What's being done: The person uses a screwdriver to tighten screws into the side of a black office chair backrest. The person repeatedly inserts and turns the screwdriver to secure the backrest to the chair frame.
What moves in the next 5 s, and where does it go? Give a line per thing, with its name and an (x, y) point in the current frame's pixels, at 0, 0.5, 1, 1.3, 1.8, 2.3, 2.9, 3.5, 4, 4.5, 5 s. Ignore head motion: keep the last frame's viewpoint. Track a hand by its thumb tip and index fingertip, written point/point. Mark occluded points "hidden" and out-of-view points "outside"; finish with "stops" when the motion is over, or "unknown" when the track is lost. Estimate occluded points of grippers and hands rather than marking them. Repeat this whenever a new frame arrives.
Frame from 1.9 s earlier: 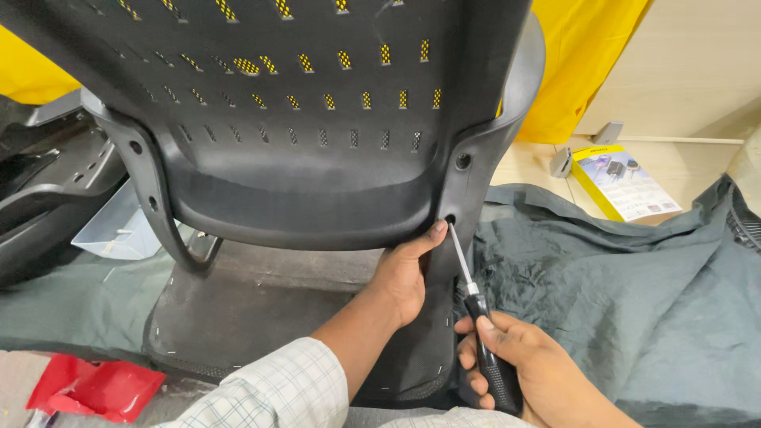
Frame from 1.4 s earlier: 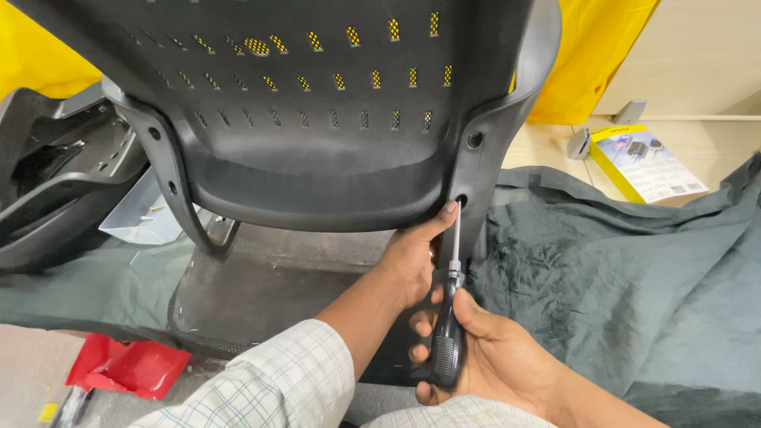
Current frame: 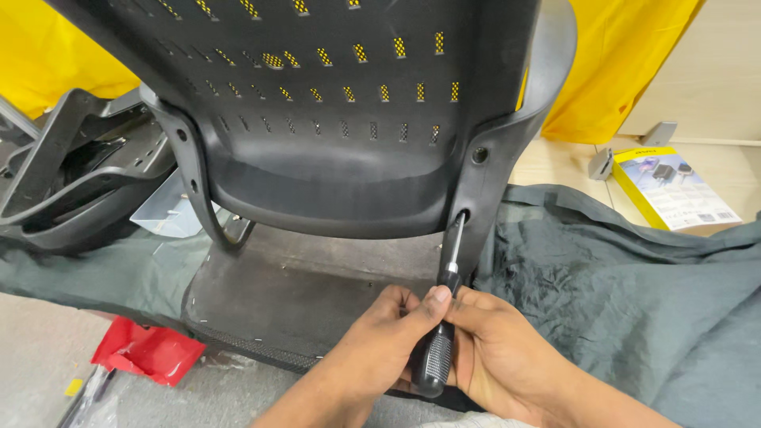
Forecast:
black-handled screwdriver: (445, 295) (446, 303) (453, 288) (439, 286) (453, 291) (465, 291) (452, 292) (445, 274) (452, 285) (442, 282) (447, 282)
left hand: (435, 292)/(419, 324) (461, 351)/(431, 323) (461, 341)/(459, 338) (451, 318)/(454, 335) (464, 327)/(457, 320) (477, 323)/(467, 323) (493, 320)/(430, 304) (425, 286)/(456, 291) (479, 332)/(446, 327) (396, 315)/(439, 316) (416, 311)/(458, 349)
right hand: (439, 293)/(422, 306) (438, 303)/(423, 317) (482, 231)/(475, 248) (473, 167)/(470, 171) (484, 149)/(475, 158) (485, 148)/(472, 162) (480, 149)/(467, 161) (471, 259)/(452, 288) (449, 250)/(450, 259) (447, 289)/(439, 294) (452, 298)/(435, 295)

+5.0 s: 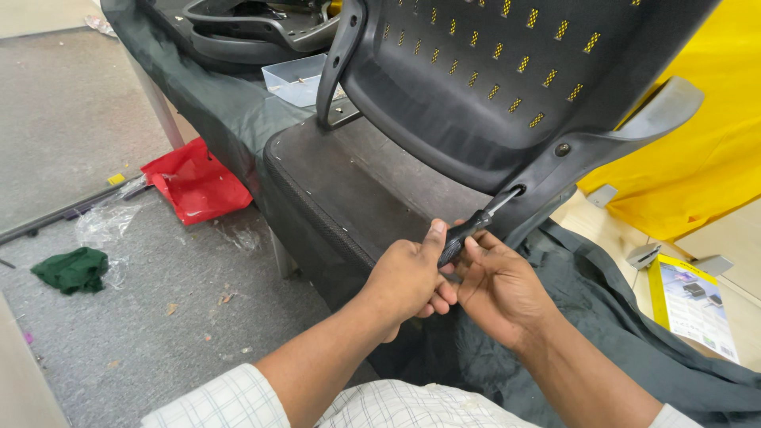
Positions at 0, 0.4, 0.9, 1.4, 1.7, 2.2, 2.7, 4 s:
left hand: (441, 226)/(448, 277) (441, 233)/(429, 245) (469, 269)/(439, 273) (446, 228)/(431, 244) (460, 248)/(433, 254) (450, 251)/(420, 246) (449, 242)/(428, 251) (456, 258)/(423, 249)

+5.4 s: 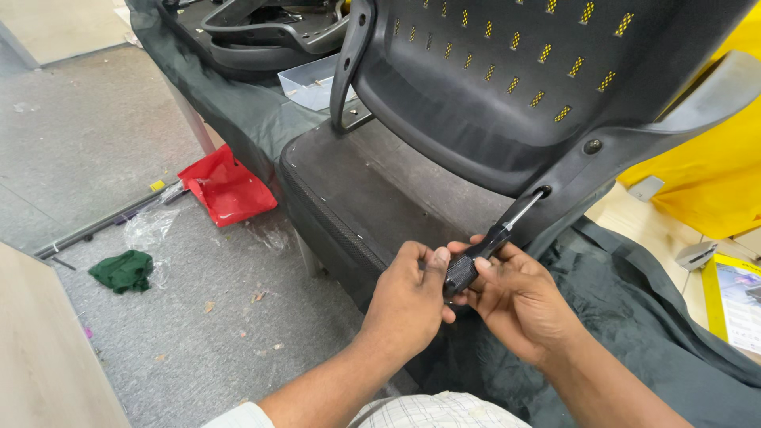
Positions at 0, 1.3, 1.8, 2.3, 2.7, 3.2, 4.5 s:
left hand: (448, 250)/(442, 267) (480, 272)/(450, 288) (454, 267)/(451, 276) (477, 272)/(451, 273) (445, 248)/(451, 269) (456, 257)/(450, 271) (468, 305)/(440, 292)
right hand: (485, 258)/(477, 245) (481, 268)/(480, 255) (493, 277)/(477, 253) (489, 249)/(480, 253) (479, 261)/(476, 254) (488, 264)/(478, 259) (473, 265)/(478, 270)

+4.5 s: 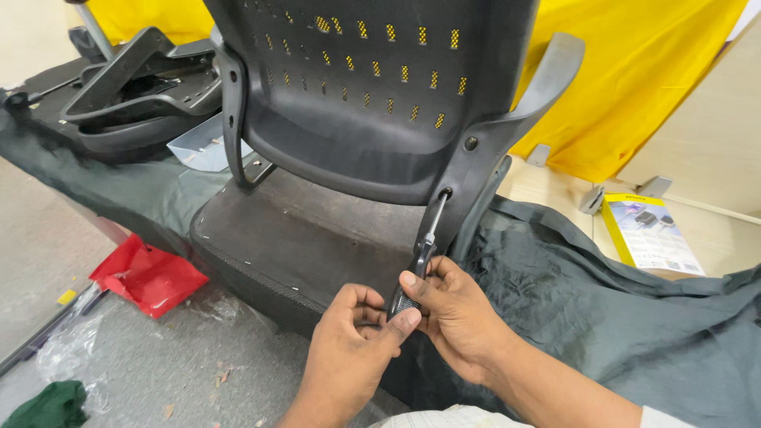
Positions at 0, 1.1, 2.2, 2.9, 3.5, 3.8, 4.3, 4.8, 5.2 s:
black-handled screwdriver: (422, 253) (440, 269) (457, 306) (451, 295) (444, 290) (438, 316) (470, 280) (504, 284) (500, 249)
left hand: (415, 314)/(388, 309) (413, 215)/(420, 224) (438, 232)/(448, 237) (437, 229)/(443, 224) (436, 228)/(445, 226) (435, 227)/(445, 220) (434, 223)/(441, 234) (430, 240)/(428, 241) (420, 221)/(425, 220)
right hand: (408, 275)/(416, 275) (453, 273)/(434, 293) (474, 337)/(446, 325) (471, 327)/(445, 311) (427, 319)/(439, 312) (408, 333)/(417, 338) (451, 288)/(445, 299) (482, 283)/(481, 298) (478, 254)/(475, 264)

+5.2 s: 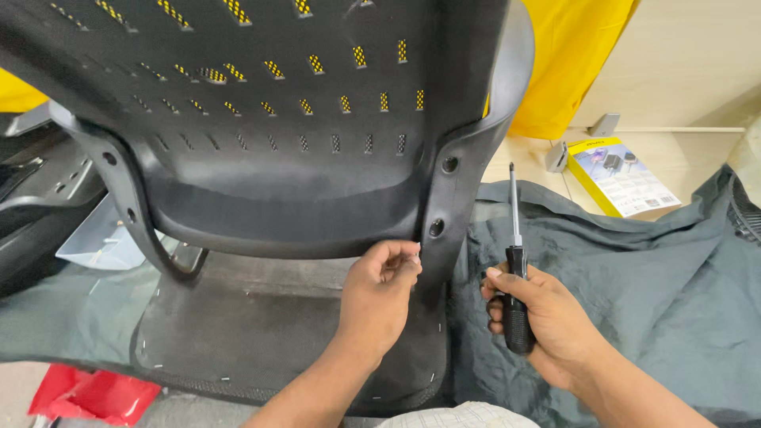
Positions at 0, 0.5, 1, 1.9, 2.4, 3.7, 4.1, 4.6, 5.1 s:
black-handled screwdriver: (516, 260) (506, 319) (468, 330) (430, 324) (430, 322) (429, 323) (435, 325) (428, 325) (419, 324)
left hand: (418, 260)/(420, 251) (454, 280)/(429, 227) (449, 270)/(444, 272) (427, 262)/(440, 265) (425, 282)/(442, 285) (421, 308)/(441, 308) (437, 310)/(448, 316) (424, 304)/(445, 312) (430, 304)/(435, 306)
right hand: (494, 273)/(493, 284) (490, 339)/(491, 348) (472, 341)/(462, 359) (440, 383)/(418, 363) (440, 382)/(414, 362) (433, 387)/(418, 361) (434, 394)/(419, 352) (436, 399)/(417, 356) (429, 398)/(417, 367)

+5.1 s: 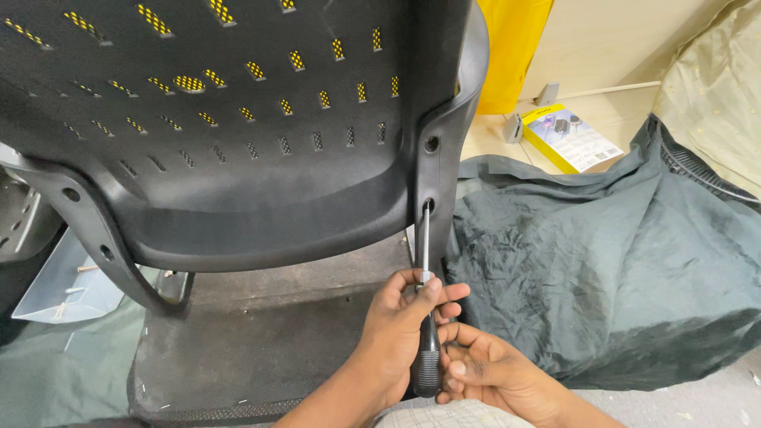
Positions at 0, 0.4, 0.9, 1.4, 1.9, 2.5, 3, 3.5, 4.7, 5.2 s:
black-handled screwdriver: (427, 300) (430, 299) (438, 303) (429, 306) (401, 300) (322, 339) (171, 372) (26, 348) (337, 309) (479, 245)
small metal screw: (427, 206) (427, 206) (427, 205) (423, 211) hidden hidden hidden (32, 295) stops
left hand: (435, 277)/(437, 280) (415, 273)/(442, 280) (440, 288)/(452, 292) (434, 293)/(445, 291) (405, 282)/(415, 287) (318, 308)/(333, 320) (188, 334)/(202, 324) (24, 314)/(34, 314) (246, 300)/(270, 291) (449, 187)/(454, 189)
right hand: (453, 365)/(432, 341) (449, 357)/(422, 349) (446, 368)/(425, 348) (450, 333)/(437, 336) (422, 301)/(415, 287) (379, 311)/(371, 304) (206, 314)/(208, 312) (9, 283)/(12, 273) (330, 350)/(332, 360) (490, 267)/(470, 279)

